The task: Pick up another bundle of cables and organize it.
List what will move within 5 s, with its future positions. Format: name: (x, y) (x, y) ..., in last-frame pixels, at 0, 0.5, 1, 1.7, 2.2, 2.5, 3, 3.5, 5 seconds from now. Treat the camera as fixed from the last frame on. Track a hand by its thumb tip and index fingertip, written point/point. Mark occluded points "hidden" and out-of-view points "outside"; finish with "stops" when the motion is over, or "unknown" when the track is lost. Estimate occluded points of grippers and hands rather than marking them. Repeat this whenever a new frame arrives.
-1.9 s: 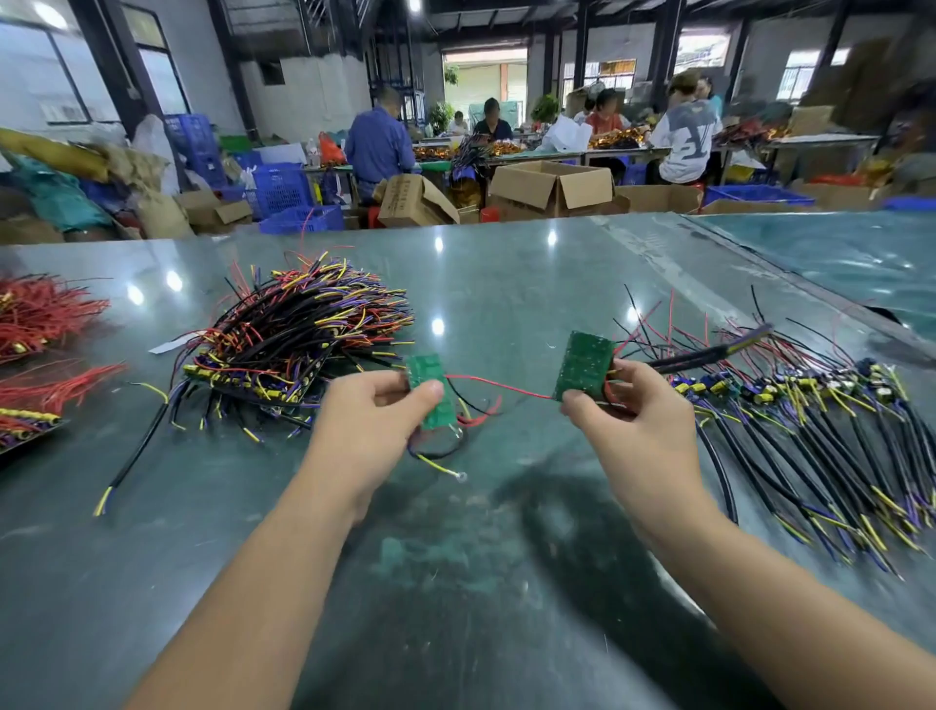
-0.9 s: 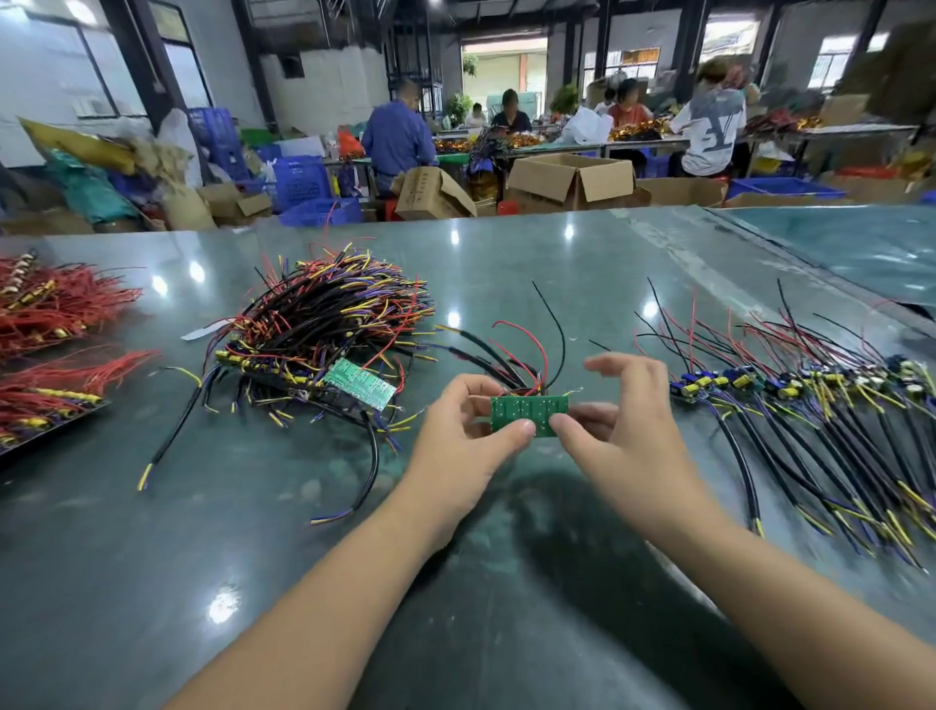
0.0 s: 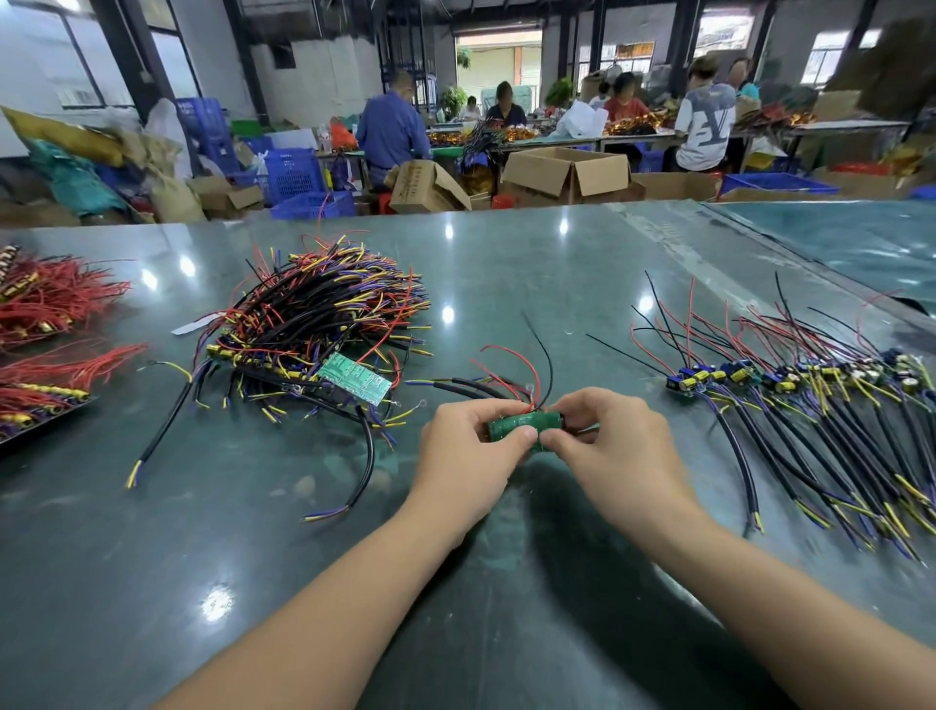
small green circuit board panel with cables: (522, 425) (463, 416) hidden hidden hidden hidden hidden hidden hidden
narrow circuit module with cable bundle: hidden (588, 375) (534, 393) (543, 409) (508, 385) (516, 382) (511, 384) (521, 377) (551, 391)
left hand: (539, 432)/(539, 410) (478, 395)/(463, 356) (524, 407)/(545, 376) (557, 406)/(571, 383) (475, 372)/(493, 368) (487, 372)/(479, 373) (490, 374)/(473, 389) (513, 381)/(518, 359) (534, 386)/(557, 375)
right hand: (543, 429)/(541, 415) (576, 381)/(585, 363) (550, 406)/(525, 379) (542, 407)/(538, 404) (556, 388)/(559, 378) (547, 395)/(538, 393) (530, 410)/(529, 395) (562, 385)/(549, 393) (555, 387)/(532, 385)

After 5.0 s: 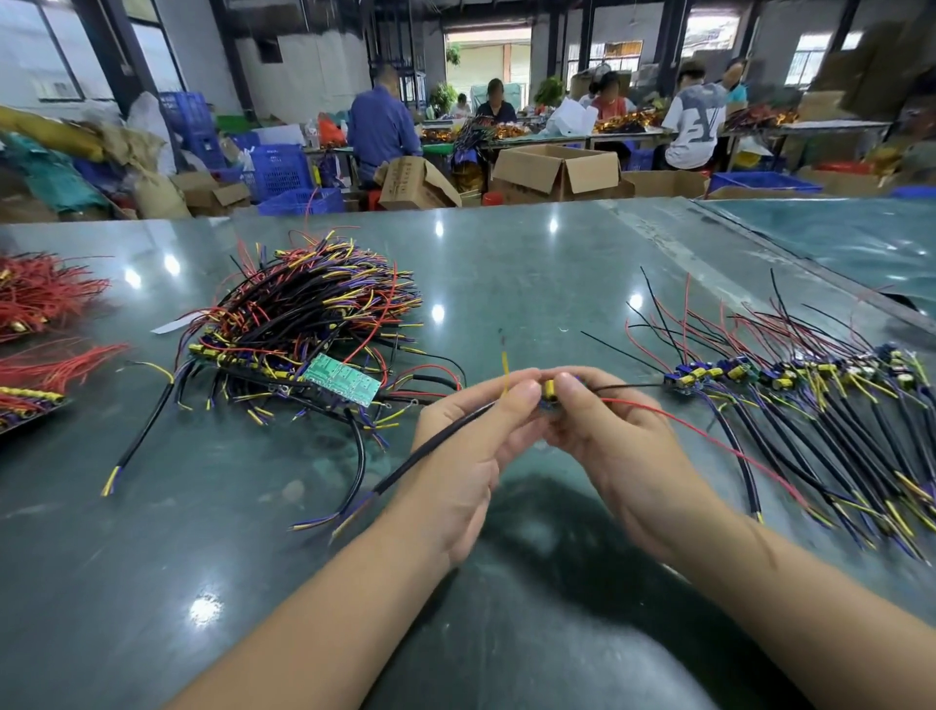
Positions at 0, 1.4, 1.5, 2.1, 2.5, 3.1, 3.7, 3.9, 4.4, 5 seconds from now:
narrow circuit module with cable bundle: (551, 391) (572, 407) (572, 407) (575, 403) (576, 399) (566, 402) (546, 408) (550, 407) (569, 396) (590, 376)
left hand: (534, 386)/(557, 374) (513, 390)/(509, 385) (510, 386)/(508, 389) (518, 394)/(537, 423) (539, 429)/(550, 427) (514, 388)/(528, 428) (511, 399)/(517, 422) (516, 397)/(528, 425) (457, 345)/(519, 399) (364, 324)/(466, 371)
right hand: (556, 387)/(531, 385) (577, 413)/(558, 395) (575, 410)/(557, 395) (578, 407)/(563, 388) (581, 405)/(566, 383) (571, 404)/(553, 398) (562, 410)/(540, 401) (563, 409)/(544, 402) (586, 390)/(555, 386) (660, 327)/(583, 369)

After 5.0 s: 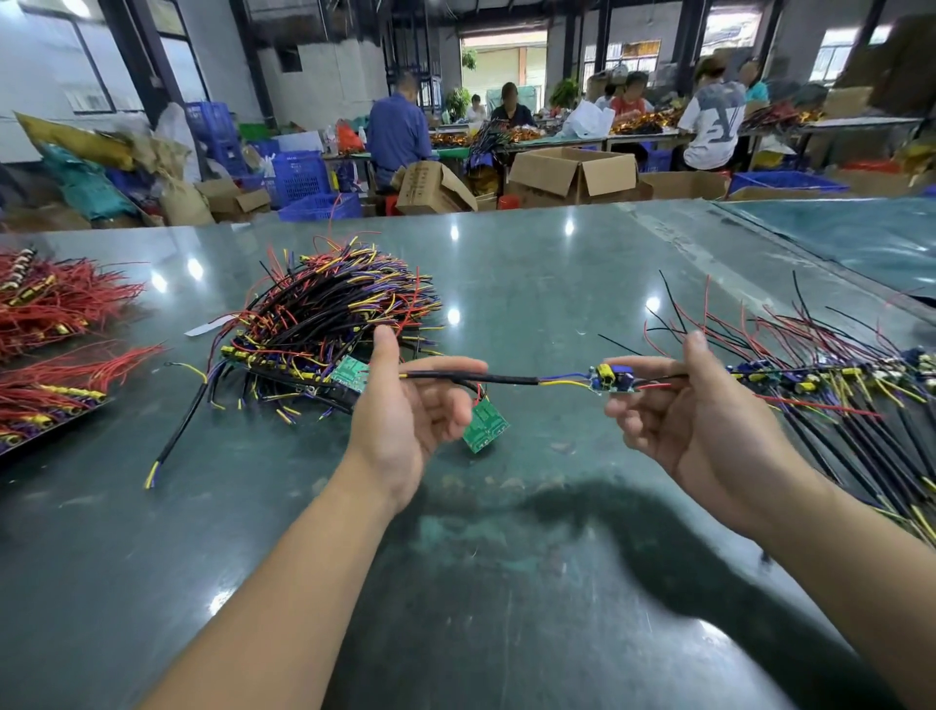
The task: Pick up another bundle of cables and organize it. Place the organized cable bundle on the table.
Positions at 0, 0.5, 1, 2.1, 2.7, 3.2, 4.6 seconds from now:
small green circuit board panel with cables: (481, 425) (481, 425) (481, 425) (481, 425) (481, 425) (481, 425) (544, 423)
narrow circuit module with cable bundle: (611, 378) (654, 377) (638, 348) (618, 385) (677, 378) (703, 377) (707, 367)
left hand: (391, 327)/(489, 373) (386, 324)/(472, 368) (404, 325)/(444, 340) (630, 496)/(646, 480) (572, 450)/(601, 448) (562, 440)/(591, 438) (526, 437)/(549, 401)
right hand: (681, 330)/(604, 371) (763, 316)/(673, 346) (809, 304)/(742, 337) (618, 421)/(606, 387) (712, 419)/(692, 423) (641, 408)/(634, 374) (554, 399)/(549, 403)

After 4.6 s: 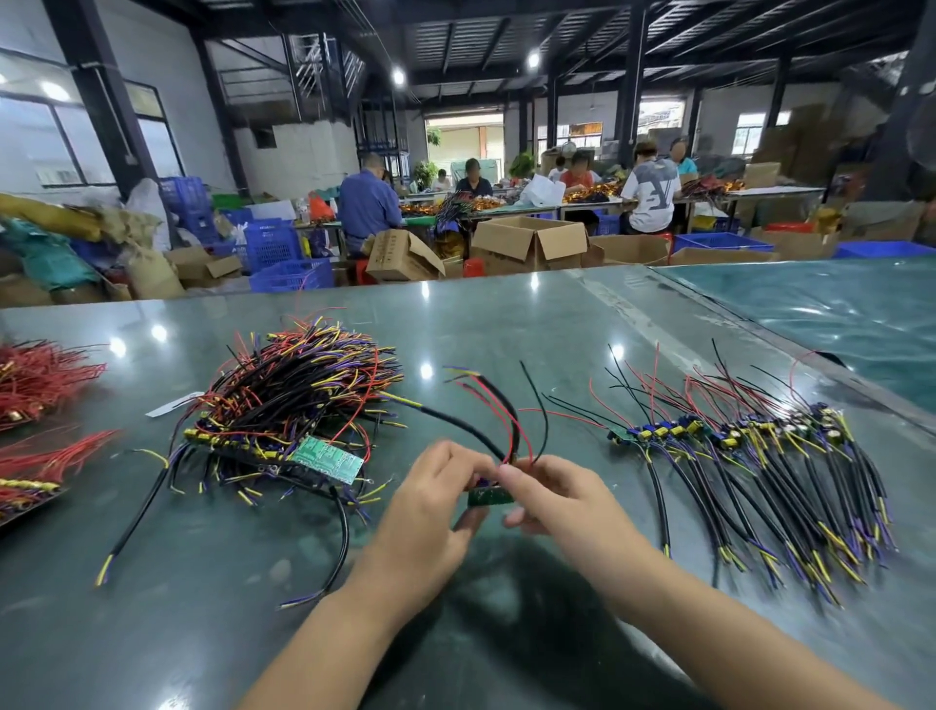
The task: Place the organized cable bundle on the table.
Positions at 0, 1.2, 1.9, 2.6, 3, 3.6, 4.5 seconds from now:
small green circuit board panel with cables: (491, 493) (494, 482) (496, 494) (500, 499) (502, 503) (290, 407) hidden
narrow circuit module with cable bundle: hidden hidden hidden hidden hidden (590, 425) (497, 518)
left hand: (476, 508)/(493, 474) (491, 492)/(491, 472) (495, 505)/(504, 489) (491, 504)/(508, 490) (498, 510)/(512, 499) (307, 408)/(298, 393) (503, 486)/(507, 480)
right hand: (498, 471)/(495, 474) (521, 492)/(493, 459) (509, 497)/(488, 492) (511, 494)/(487, 486) (519, 502)/(490, 495) (584, 421)/(584, 419) (488, 523)/(480, 525)

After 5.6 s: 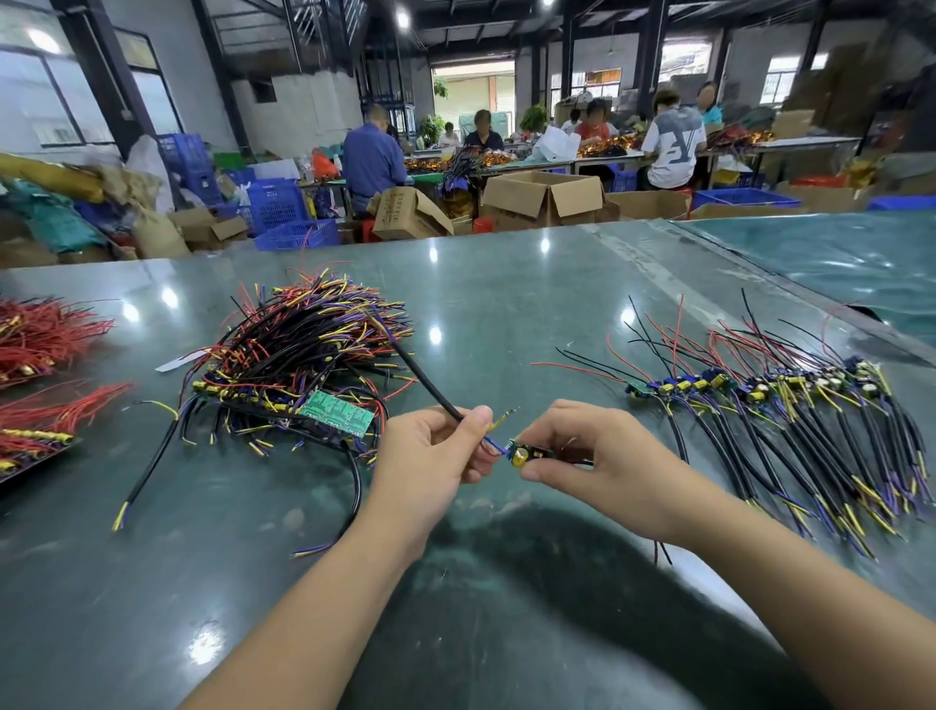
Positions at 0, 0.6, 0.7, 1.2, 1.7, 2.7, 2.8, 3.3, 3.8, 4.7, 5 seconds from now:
narrow circuit module with cable bundle: (528, 455) (527, 464) (530, 459) (537, 454) (534, 461) (462, 410) (461, 410) (462, 412) (437, 406) (430, 413) (456, 419)
left hand: (485, 408)/(492, 435) (489, 416)/(495, 418) (489, 411)/(494, 414) (500, 413)/(509, 407) (510, 422)/(520, 424) (439, 388)/(448, 402) (439, 387)/(446, 401) (442, 387)/(442, 403) (414, 388)/(417, 399) (407, 381)/(412, 398) (431, 391)/(435, 407)
right hand: (518, 469)/(521, 461) (520, 446)/(513, 436) (521, 437)/(520, 426) (529, 427)/(524, 437) (526, 449)/(527, 449) (548, 410)/(535, 435) (551, 399)/(527, 433) (535, 415)/(523, 457) (520, 436)/(526, 493) (549, 487)/(616, 512) (585, 488)/(653, 501)

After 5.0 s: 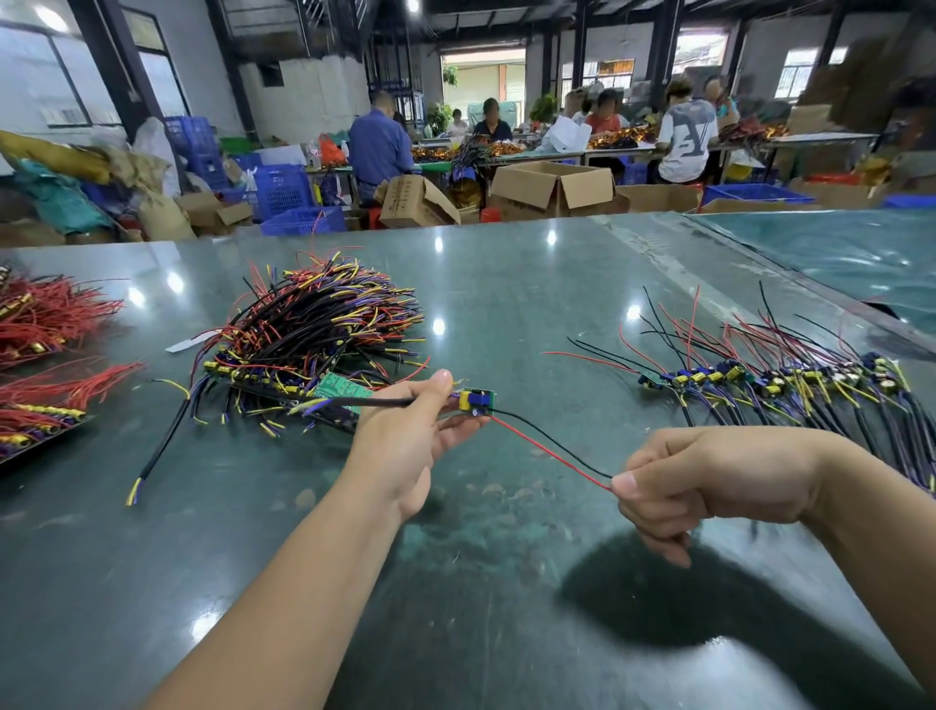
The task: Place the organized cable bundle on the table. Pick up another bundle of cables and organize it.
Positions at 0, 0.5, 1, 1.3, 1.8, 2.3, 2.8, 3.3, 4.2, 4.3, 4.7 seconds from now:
green circuit board panel with cables: (342, 391) (342, 391) (342, 391) (342, 391) (342, 391) (342, 391) (342, 391) (346, 382) (441, 366) (463, 368) (493, 386)
narrow circuit module with cable bundle: (474, 401) (431, 376) (513, 395) (582, 386) (643, 376) (745, 342) (685, 361) (689, 372) stops
left hand: (446, 374)/(450, 390) (412, 373)/(427, 375) (478, 390)/(498, 393) (501, 386)/(529, 408) (507, 380)/(537, 470) (511, 399)/(541, 455) (482, 390)/(513, 429) (359, 369)/(357, 341) (434, 355)/(427, 331) (460, 362)/(450, 336) (491, 388)/(474, 363)
right hand: (603, 473)/(673, 488) (583, 408)/(611, 484) (532, 391)/(512, 406) (597, 365)/(575, 386) (645, 351)/(634, 373) (749, 303)/(734, 331) (620, 329)/(685, 342) (546, 345)/(549, 361) (493, 401)/(490, 391) (505, 389)/(504, 375) (498, 400)/(509, 386)

